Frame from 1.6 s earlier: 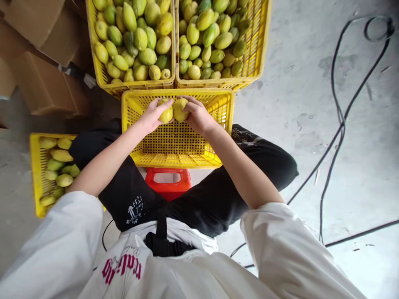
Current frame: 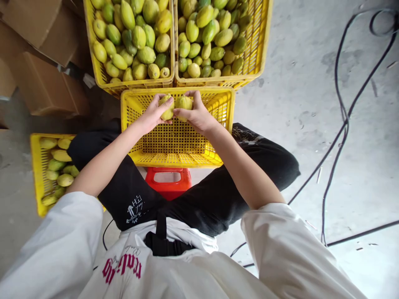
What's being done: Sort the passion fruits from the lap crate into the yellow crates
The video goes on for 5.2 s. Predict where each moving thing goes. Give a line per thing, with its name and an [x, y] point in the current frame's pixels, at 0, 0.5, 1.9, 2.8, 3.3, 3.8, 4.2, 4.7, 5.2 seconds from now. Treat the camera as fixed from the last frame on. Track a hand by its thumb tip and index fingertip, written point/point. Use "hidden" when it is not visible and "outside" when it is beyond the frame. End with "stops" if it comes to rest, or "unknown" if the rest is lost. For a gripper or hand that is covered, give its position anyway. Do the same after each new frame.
left hand: [176, 95]/[170, 97] [175, 113]/[167, 98] [173, 97]/[171, 96] [174, 102]/[169, 96] [163, 99]/[171, 96] [172, 102]/[168, 95] [168, 101]/[170, 97] [174, 104]/[173, 92] [170, 103]/[170, 88]
right hand: [169, 111]/[183, 98] [177, 112]/[179, 102] [172, 108]/[180, 95] [180, 107]/[181, 95] [174, 98]/[183, 97] [179, 95]/[183, 96] [176, 93]/[185, 97] [173, 111]/[182, 98] [184, 101]/[184, 92]

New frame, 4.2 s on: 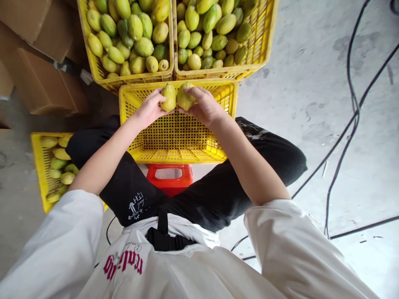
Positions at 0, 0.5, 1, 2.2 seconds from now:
left hand: [167, 96]/[169, 91] [173, 98]/[172, 86] [169, 98]/[168, 82] [173, 96]/[163, 88]
right hand: [174, 87]/[184, 91] [172, 106]/[181, 91] [183, 95]/[183, 85] [176, 101]/[177, 90]

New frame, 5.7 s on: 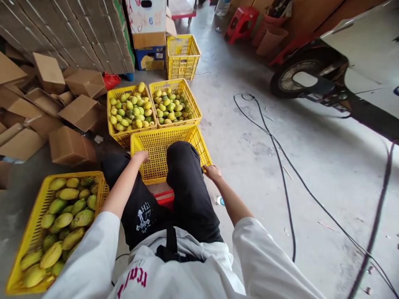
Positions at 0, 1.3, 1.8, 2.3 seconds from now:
empty yellow plastic crate: [170, 154] [222, 154] [221, 154] [250, 156]
left hand: [151, 161]/[149, 157] [170, 165]/[168, 164] unknown
right hand: [205, 172]/[202, 171] [197, 170]/[192, 168] [205, 174]/[204, 175] [250, 174]/[249, 173]

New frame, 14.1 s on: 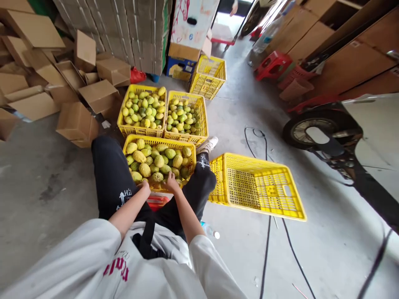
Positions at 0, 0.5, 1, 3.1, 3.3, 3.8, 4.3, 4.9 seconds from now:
wrinkled yellow fruit: [145, 169] [145, 169] [145, 171] [129, 179] [136, 173] [145, 174] [147, 174] [148, 175]
blemished oblong yellow fruit: hidden hidden hidden hidden [161, 169] [170, 173] stops
right hand: [163, 183]/[168, 171] [162, 184]/[164, 179] [165, 187]/[167, 180] unknown

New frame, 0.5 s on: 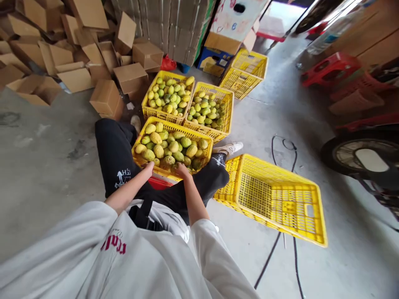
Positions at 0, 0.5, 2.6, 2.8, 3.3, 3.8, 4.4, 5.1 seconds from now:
yellow crate of large wrinkled fruits: [173, 150] [173, 149] [176, 141] stops
wrinkled yellow fruit: [158, 151] [159, 152] [143, 156] [150, 152] [157, 155] [159, 155] stops
blemished oblong yellow fruit: hidden hidden hidden [175, 151] [183, 157] [182, 157] stops

